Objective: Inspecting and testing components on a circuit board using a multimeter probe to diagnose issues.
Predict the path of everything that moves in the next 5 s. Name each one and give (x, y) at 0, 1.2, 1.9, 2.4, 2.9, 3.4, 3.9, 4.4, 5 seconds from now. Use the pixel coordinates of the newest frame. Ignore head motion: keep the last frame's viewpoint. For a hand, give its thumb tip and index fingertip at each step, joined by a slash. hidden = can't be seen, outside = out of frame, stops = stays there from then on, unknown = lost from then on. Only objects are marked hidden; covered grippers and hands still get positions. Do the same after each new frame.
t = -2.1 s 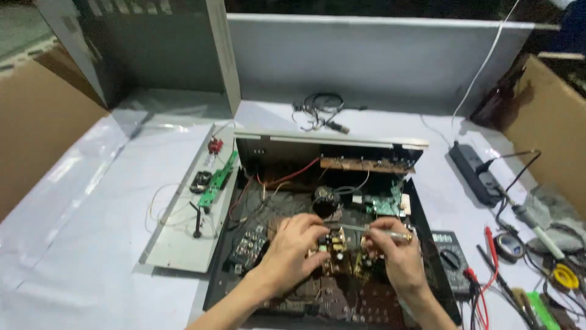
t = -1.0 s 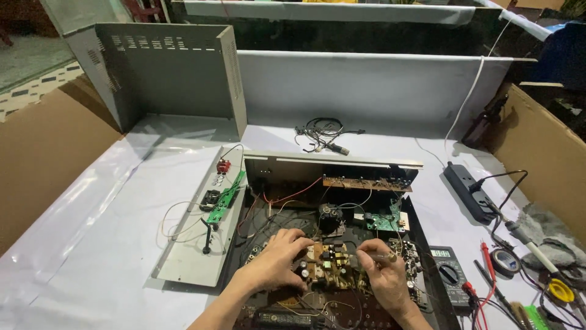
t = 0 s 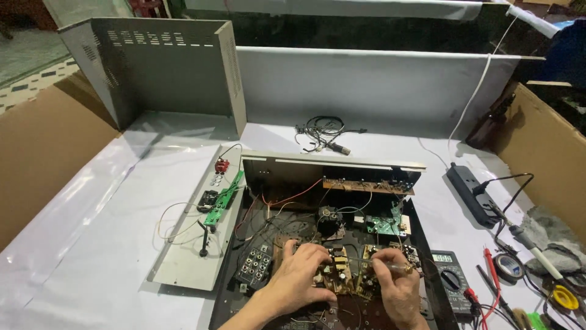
left hand: (335, 304)/(328, 262) (331, 298)/(319, 282) (330, 298)/(317, 284) (330, 299)/(320, 284) (328, 300)/(316, 282) stops

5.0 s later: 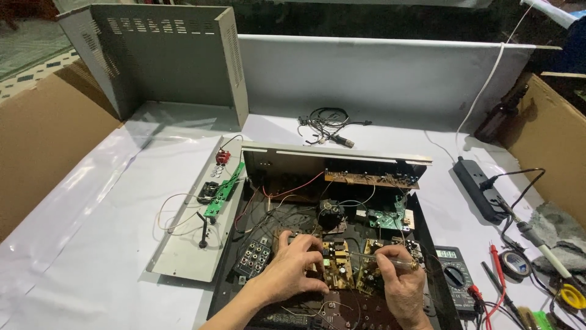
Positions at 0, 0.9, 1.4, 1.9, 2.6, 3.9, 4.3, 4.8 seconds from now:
clear-handled tester screwdriver: (382, 259) (385, 258) (371, 273) (366, 281) (362, 282) (383, 264) (381, 262) (377, 261)
left hand: (328, 294)/(314, 274) (328, 295)/(319, 274) (327, 295)/(319, 274) (327, 294)/(319, 274) (326, 293)/(320, 274) (326, 292)/(336, 253) (326, 292)/(332, 250) (327, 292)/(321, 259)
right hand: (380, 255)/(376, 259) (383, 254)/(377, 257) (360, 270)/(358, 268) (352, 276)/(350, 275) (349, 280)/(347, 277) (381, 259)/(375, 263) (378, 258)/(373, 263) (375, 258)/(371, 263)

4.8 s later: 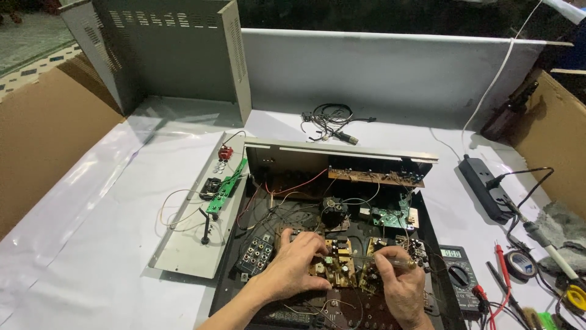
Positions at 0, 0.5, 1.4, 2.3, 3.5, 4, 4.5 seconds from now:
right hand: (379, 257)/(375, 261) (386, 255)/(380, 259) (385, 253)/(381, 256) (389, 253)/(383, 253) (381, 255)/(376, 255) (388, 253)/(383, 250) (386, 253)/(381, 256)

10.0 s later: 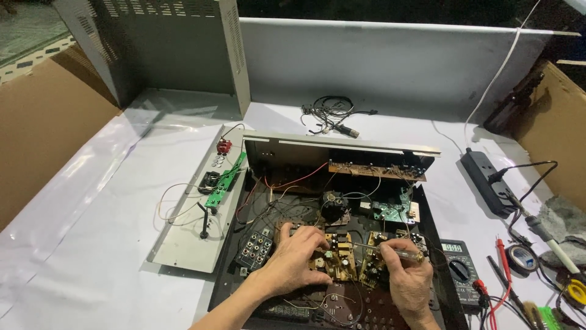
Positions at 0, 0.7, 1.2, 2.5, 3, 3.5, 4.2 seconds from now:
clear-handled tester screwdriver: (387, 250) (389, 250) (393, 253) (373, 269) (394, 256) (387, 254) (362, 276)
left hand: (332, 285)/(326, 249) (331, 284)/(326, 249) (331, 284)/(326, 249) (331, 287)/(320, 263) stops
right hand: (385, 247)/(381, 251) (388, 247)/(382, 250) (391, 248)/(385, 251) (361, 264)/(360, 267) (390, 252)/(387, 254) (384, 250)/(380, 255) (349, 273)/(349, 268)

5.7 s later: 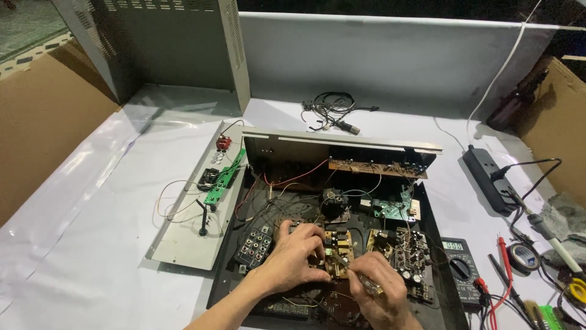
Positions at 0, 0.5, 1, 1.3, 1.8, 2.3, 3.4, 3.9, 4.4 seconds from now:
clear-handled tester screwdriver: (360, 277) (392, 258) (387, 257) (387, 257) (383, 261) (382, 262) (381, 262) (387, 252) (386, 250)
left hand: (330, 284)/(319, 261) (331, 283)/(328, 252) (331, 281)/(337, 255) (331, 281)/(337, 256) (331, 281)/(337, 256) (331, 281)/(336, 255) (331, 280)/(337, 257) (330, 281)/(328, 243) (331, 281)/(329, 235)
right hand: (349, 272)/(348, 275) (387, 251)/(380, 259) (384, 251)/(379, 259) (385, 251)/(378, 256) (377, 254)/(373, 262) (375, 256)/(370, 263) (372, 260)/(368, 260) (384, 249)/(379, 252) (384, 248)/(378, 250)

